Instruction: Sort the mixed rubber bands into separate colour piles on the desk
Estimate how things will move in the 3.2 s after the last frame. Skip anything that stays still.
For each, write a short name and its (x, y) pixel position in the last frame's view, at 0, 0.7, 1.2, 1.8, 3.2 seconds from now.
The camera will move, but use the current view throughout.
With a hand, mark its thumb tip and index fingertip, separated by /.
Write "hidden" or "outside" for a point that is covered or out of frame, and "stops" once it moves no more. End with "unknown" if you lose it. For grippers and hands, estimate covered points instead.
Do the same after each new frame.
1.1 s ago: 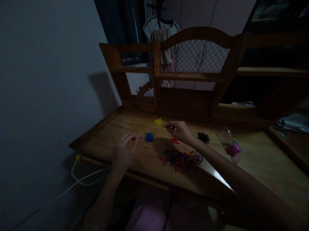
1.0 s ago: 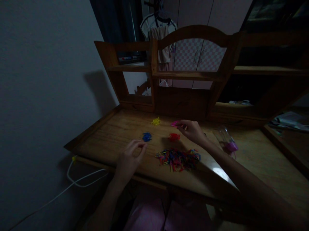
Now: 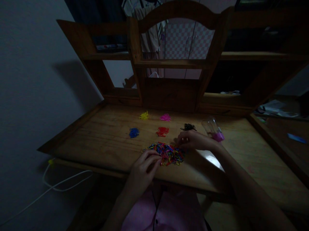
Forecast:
yellow rubber band: hidden (179, 138) (175, 135) (177, 131) hidden
left hand: (158, 161)/(163, 160) (158, 159)/(162, 159) (157, 158)/(161, 157) (146, 151)/(148, 152) (143, 150)/(145, 150)
right hand: (181, 147)/(177, 146) (179, 139)/(179, 139) (178, 138)/(175, 136) (181, 131)/(179, 129) (169, 116)/(167, 117)

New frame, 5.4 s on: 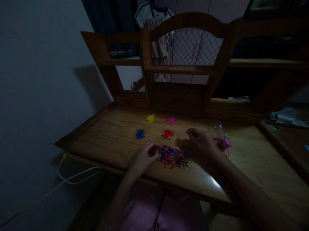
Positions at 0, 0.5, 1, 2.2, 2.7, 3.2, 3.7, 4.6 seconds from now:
red rubber band: (158, 148) (157, 145) (158, 145) (163, 135) hidden hidden hidden hidden
left hand: (157, 152)/(161, 149) (157, 148)/(158, 146) (159, 147)/(157, 145) (160, 139)/(160, 136) (168, 163)/(170, 156) (170, 167)/(170, 165) (166, 160)/(166, 160) (164, 157)/(169, 153)

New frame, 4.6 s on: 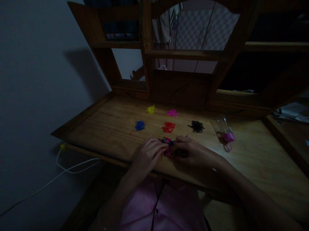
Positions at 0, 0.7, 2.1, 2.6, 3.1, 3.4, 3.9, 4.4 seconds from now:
left hand: (165, 150)/(170, 146) (162, 148)/(166, 145) (154, 108)/(153, 107) (153, 147)/(154, 143) (163, 160)/(161, 158) (157, 156)/(158, 155) (156, 151)/(157, 152) (159, 157)/(158, 156)
right hand: (177, 159)/(172, 154) (175, 154)/(172, 155) (194, 123)/(193, 129) (189, 128)/(188, 133) stops

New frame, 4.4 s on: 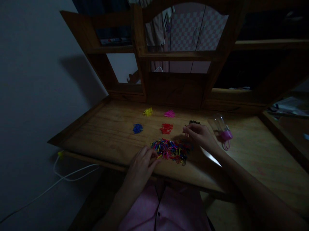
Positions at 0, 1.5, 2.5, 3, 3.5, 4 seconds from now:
yellow rubber band: hidden hidden hidden (180, 145) (177, 141) (176, 138)
left hand: (158, 159)/(157, 158) (156, 153)/(156, 150) (157, 153)/(164, 150) (160, 151)/(165, 149) (174, 140)/(175, 138) (175, 142)/(174, 138)
right hand: (185, 129)/(185, 133) (186, 147)/(183, 147) (184, 154)/(176, 156) (182, 145)/(180, 144) (179, 141)/(177, 139) (177, 141)/(176, 140)

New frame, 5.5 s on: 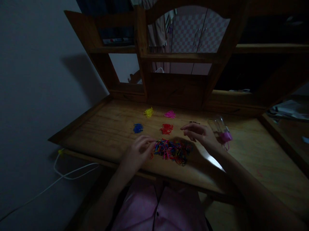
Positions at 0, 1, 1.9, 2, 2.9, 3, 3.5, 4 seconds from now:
left hand: (153, 142)/(155, 142) (154, 152)/(154, 149) (158, 149)/(159, 148) (159, 149)/(160, 149) (159, 149)/(161, 148) (160, 149)/(162, 148) (160, 148)/(162, 148) (157, 143)/(159, 142)
right hand: (186, 133)/(182, 130) (183, 142)/(174, 137) (185, 137)/(177, 135) (185, 136)/(178, 135) (185, 137)/(178, 135) (185, 137)/(178, 135) (185, 137)/(178, 136) (180, 146)/(176, 144)

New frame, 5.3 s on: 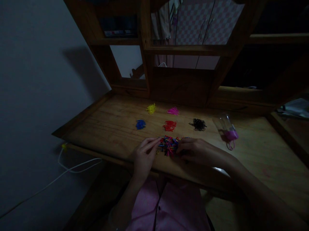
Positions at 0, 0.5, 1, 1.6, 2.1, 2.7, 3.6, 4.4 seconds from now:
red rubber band: (162, 139) (161, 139) (161, 139) (160, 139) (160, 140) (160, 139) (166, 125) hidden
red rubber band: hidden hidden (178, 143) (180, 130) (174, 124) hidden hidden hidden
left hand: (159, 143)/(162, 138) (159, 143)/(162, 138) (159, 143)/(161, 138) (157, 143)/(160, 138) (159, 143)/(159, 140) (157, 142)/(159, 139) (164, 130)/(169, 128) (162, 145)/(167, 143)
right hand: (184, 157)/(177, 156) (183, 157)/(181, 157) (179, 146)/(180, 144) (183, 132)/(182, 131) (178, 124)/(176, 123) (190, 131)/(185, 129) (187, 142)/(182, 138) (189, 136)/(183, 136)

